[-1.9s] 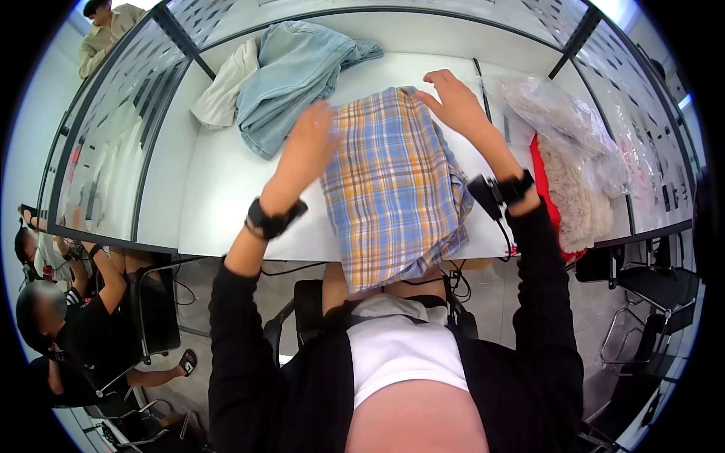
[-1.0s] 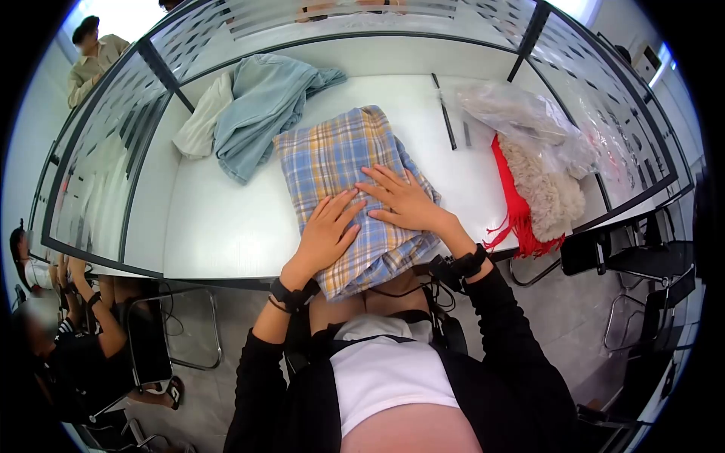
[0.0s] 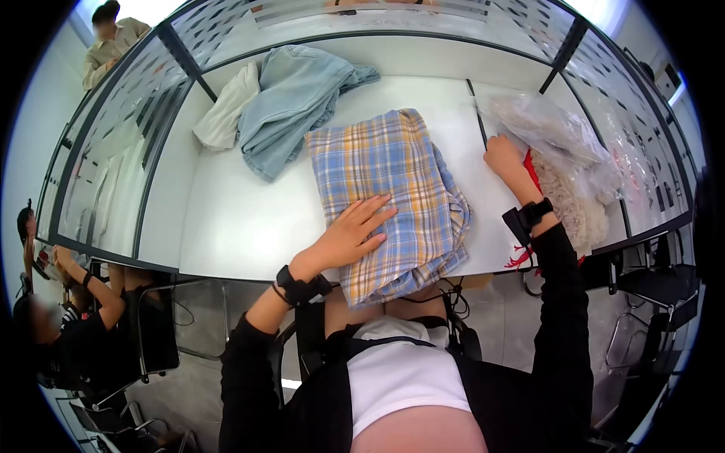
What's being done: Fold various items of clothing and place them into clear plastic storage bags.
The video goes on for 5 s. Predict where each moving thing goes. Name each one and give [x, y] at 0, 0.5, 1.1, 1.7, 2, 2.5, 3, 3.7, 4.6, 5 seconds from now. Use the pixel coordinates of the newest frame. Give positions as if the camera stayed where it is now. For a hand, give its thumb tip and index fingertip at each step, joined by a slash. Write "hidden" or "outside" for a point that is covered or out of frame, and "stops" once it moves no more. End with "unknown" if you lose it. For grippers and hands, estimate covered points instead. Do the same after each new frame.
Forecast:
clear plastic bag with black zipper: [542, 134] [555, 142] [463, 131] [391, 221] [385, 219] [360, 237] [360, 236] [364, 245] [389, 221] [397, 214]
clear plastic bag with black zipper: [527, 122] [527, 122] [527, 122] [527, 122] [464, 161] [482, 130] [576, 119] [540, 157] [542, 143] [542, 143]
left hand: [381, 237]/[395, 209] [378, 229]/[394, 201] [378, 234]/[391, 203] [354, 232]/[365, 229] [348, 233]/[355, 231] [296, 234]/[299, 243] [310, 242]/[306, 259] [374, 283]/[374, 275] [333, 259]/[333, 252] [335, 266]/[335, 258]
right hand: [489, 153]/[493, 149] [503, 118]/[504, 115] [510, 150]/[502, 135] [481, 193]/[483, 168] [474, 204]/[480, 174] [517, 118]/[512, 97] [594, 96]/[585, 74] [506, 170]/[512, 149] [489, 240]/[487, 238] [501, 236]/[500, 233]

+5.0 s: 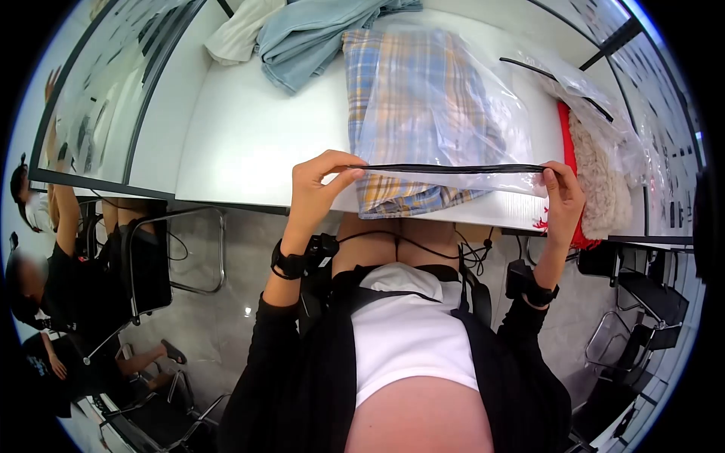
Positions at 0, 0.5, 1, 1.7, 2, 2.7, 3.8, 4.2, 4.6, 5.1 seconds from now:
clear plastic bag with black zipper: [447, 111] [441, 124] [445, 121] [452, 114] [457, 111] [475, 136] [490, 100] [421, 88] [460, 59] [555, 69]
left hand: [361, 171]/[361, 163] [367, 180]/[364, 165] [385, 186]/[378, 170] [392, 190]/[382, 176] [391, 194]/[385, 176] [407, 215]/[405, 189] [392, 127]/[373, 93] [467, 127]/[475, 94] [454, 79]/[462, 50] [476, 149]/[503, 128]
right hand: [545, 169]/[542, 166] [496, 224]/[499, 216] [435, 201]/[439, 188] [449, 224]/[447, 212] [439, 217]/[436, 205] [454, 226]/[451, 216] [536, 122]/[538, 82] [462, 188]/[443, 161] [532, 78]/[540, 56] [542, 105]/[531, 59]

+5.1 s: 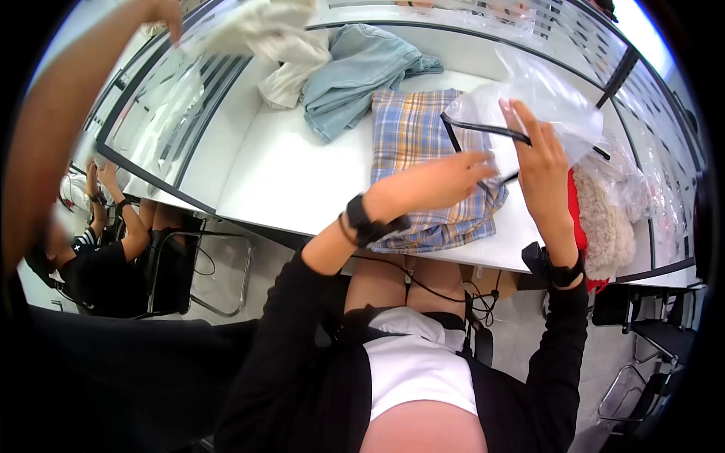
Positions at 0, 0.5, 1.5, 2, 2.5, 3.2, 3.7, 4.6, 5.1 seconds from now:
clear plastic bag with black zipper: [532, 113] [527, 151] [533, 154] [530, 148] [526, 143] [526, 144] [526, 148] [529, 154] [532, 146]
left hand: [472, 190]/[494, 172] [390, 210]/[390, 183] [390, 210]/[390, 184] [389, 210]/[389, 183] [388, 211]/[390, 183] [388, 210]/[390, 182] [388, 210]/[390, 183] [385, 209]/[364, 173] [403, 247]/[409, 205]
right hand: [525, 147]/[509, 108] [503, 204]/[495, 187] [505, 210]/[496, 189] [504, 209]/[494, 182] [502, 209]/[493, 184] [501, 206]/[494, 183] [501, 207]/[494, 180] [500, 207]/[493, 183] [501, 208]/[491, 174]

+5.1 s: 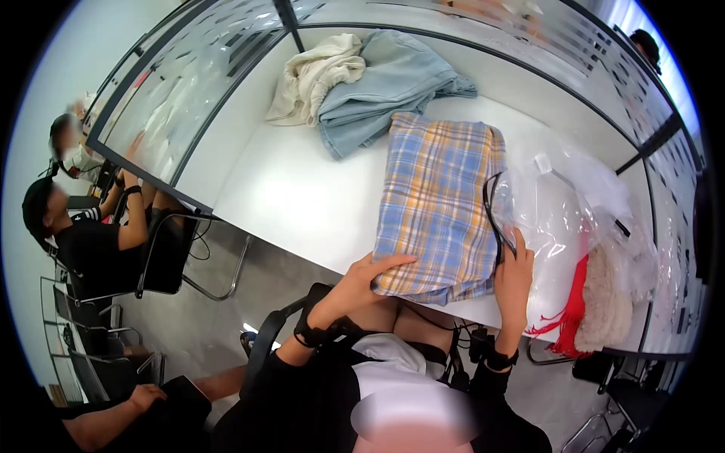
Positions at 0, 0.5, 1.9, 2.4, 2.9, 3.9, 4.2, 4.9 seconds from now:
blue and yellow plaid garment: [439, 207] [423, 207] [380, 233] [387, 226] [400, 233] [420, 238] [427, 248] [438, 231]
clear plastic bag with black zipper: [557, 210] [551, 198] [527, 174] [525, 170] [530, 169] [535, 172] [537, 170] [546, 184]
left hand: [399, 295]/[414, 256] [350, 262]/[363, 237] [284, 261]/[312, 236] [368, 278]/[370, 249] [367, 296]/[373, 263] [369, 291]/[396, 290] [377, 274]/[393, 258] [389, 224]/[417, 219]
right hand: [509, 266]/[508, 230] [515, 265]/[514, 234] [458, 227]/[480, 198] [466, 230]/[480, 207] [465, 231]/[481, 205] [462, 231]/[481, 199] [463, 233]/[481, 199] [518, 218]/[520, 200]

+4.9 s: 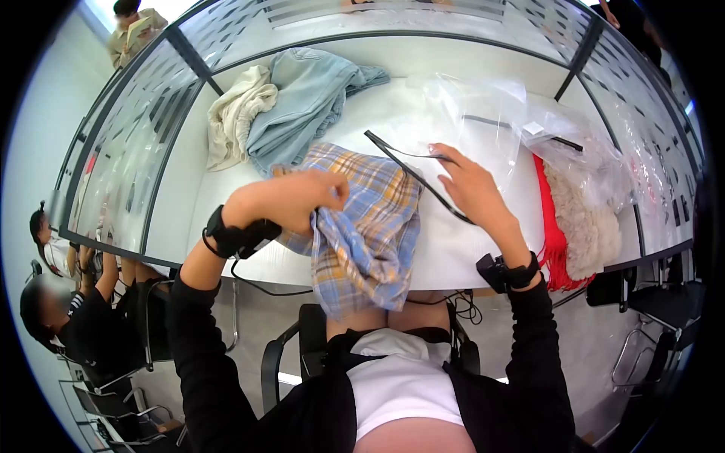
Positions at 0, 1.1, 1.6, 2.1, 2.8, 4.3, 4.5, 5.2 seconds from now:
blue and yellow plaid garment: [358, 221] [346, 179] [304, 160] [289, 186] [327, 188] [333, 187] [340, 186] [350, 190]
clear plastic bag with black zipper: [459, 136] [467, 141] [444, 141] [447, 146] [441, 144] [433, 148] [435, 150] [435, 144]
left hand: [310, 229]/[334, 217] [330, 176]/[326, 159] [275, 162]/[295, 151] [320, 205]/[337, 182] [286, 185]/[298, 197] [304, 161]/[316, 175] [317, 165]/[322, 175] [389, 280]/[382, 198]
right hand: [441, 180]/[438, 162] [481, 180]/[490, 146] [427, 176]/[436, 135] [397, 189]/[394, 145] [403, 168]/[418, 142] [383, 213]/[372, 179] [378, 210]/[379, 179] [388, 208]/[389, 174]

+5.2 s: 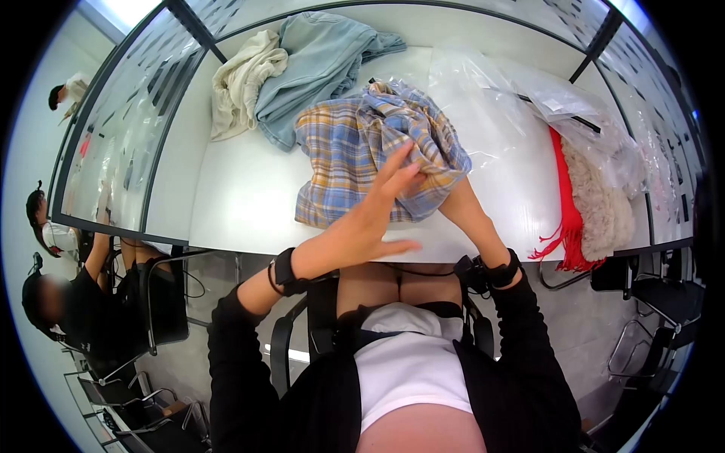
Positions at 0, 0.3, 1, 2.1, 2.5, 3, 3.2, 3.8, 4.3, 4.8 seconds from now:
blue and yellow plaid garment: [379, 153] [376, 150] [368, 145] [382, 148] [406, 145] [447, 148] [446, 141] [400, 148] [400, 135] [380, 104]
clear plastic bag with black zipper: [464, 111] [470, 109] [478, 111] [480, 107] [493, 97] [516, 134] [512, 121] [464, 91] [379, 58] [383, 53]
left hand: [418, 251]/[418, 161] [414, 201]/[428, 155] [413, 170]/[439, 143] [354, 186]/[352, 162] [400, 181]/[399, 147] [410, 155]/[412, 136] [400, 163]/[407, 136] [393, 204]/[418, 175] [396, 211]/[421, 186] [390, 138]/[395, 111]
right hand: [413, 175]/[415, 139] [421, 171]/[422, 139] [416, 189]/[396, 149] [431, 167]/[419, 139] [423, 128]/[409, 106] [380, 169]/[366, 163] [372, 162]/[360, 157] [418, 110]/[420, 92] [405, 125]/[396, 105] [374, 152]/[358, 128]

